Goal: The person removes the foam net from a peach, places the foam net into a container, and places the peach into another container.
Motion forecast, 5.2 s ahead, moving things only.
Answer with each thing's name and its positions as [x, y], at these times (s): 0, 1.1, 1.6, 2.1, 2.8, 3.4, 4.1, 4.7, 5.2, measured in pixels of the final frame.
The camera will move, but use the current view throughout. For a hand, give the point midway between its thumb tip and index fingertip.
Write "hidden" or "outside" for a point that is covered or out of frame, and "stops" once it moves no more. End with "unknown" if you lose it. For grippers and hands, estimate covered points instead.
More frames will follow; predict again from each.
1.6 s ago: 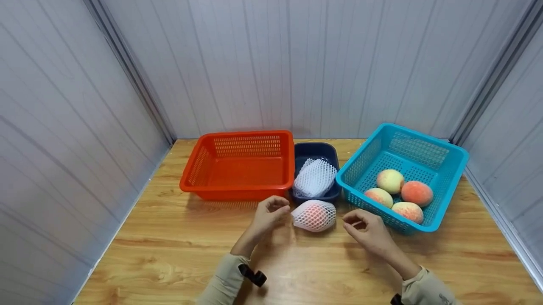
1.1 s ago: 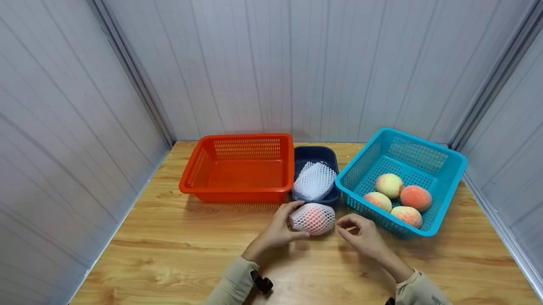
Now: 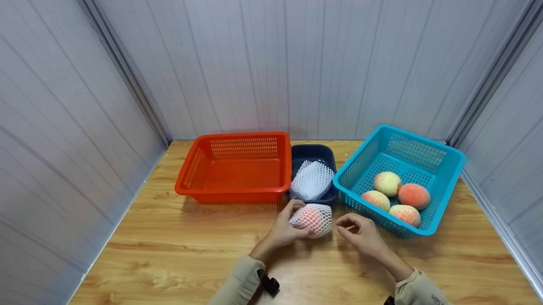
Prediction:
pink and yellow peach: [312, 220] [313, 222] [313, 225] [319, 223] [327, 222] [339, 222] [350, 220] stops
white foam net: [311, 220] [311, 221] [311, 224] [316, 222] [319, 220] [315, 218] [311, 217] [303, 190] [303, 163]
left hand: [306, 217] [304, 216] [306, 219] [301, 212] [295, 210] [290, 210] [286, 210] [281, 191] [294, 178]
right hand: [335, 225] [321, 222] [315, 229] [320, 227] [328, 225] [337, 223] [349, 222] stops

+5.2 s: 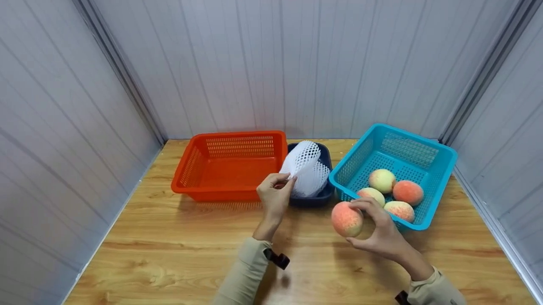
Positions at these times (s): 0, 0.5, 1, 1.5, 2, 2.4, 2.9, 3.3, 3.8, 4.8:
pink and yellow peach: [347, 219] [347, 218] [346, 220] [344, 221] [343, 223] [342, 223] [341, 222] [344, 221] [349, 215] [369, 174]
white foam net: [300, 160] [305, 160] [306, 167] [306, 171] stops
left hand: [290, 175] [306, 175] [312, 180] [313, 189] [320, 194] [320, 199] [316, 197] [318, 193] [329, 193] [347, 192]
right hand: [346, 221] [345, 221] [344, 222] [342, 223] [341, 225] [340, 225] [339, 223] [342, 223] [347, 218] [363, 176]

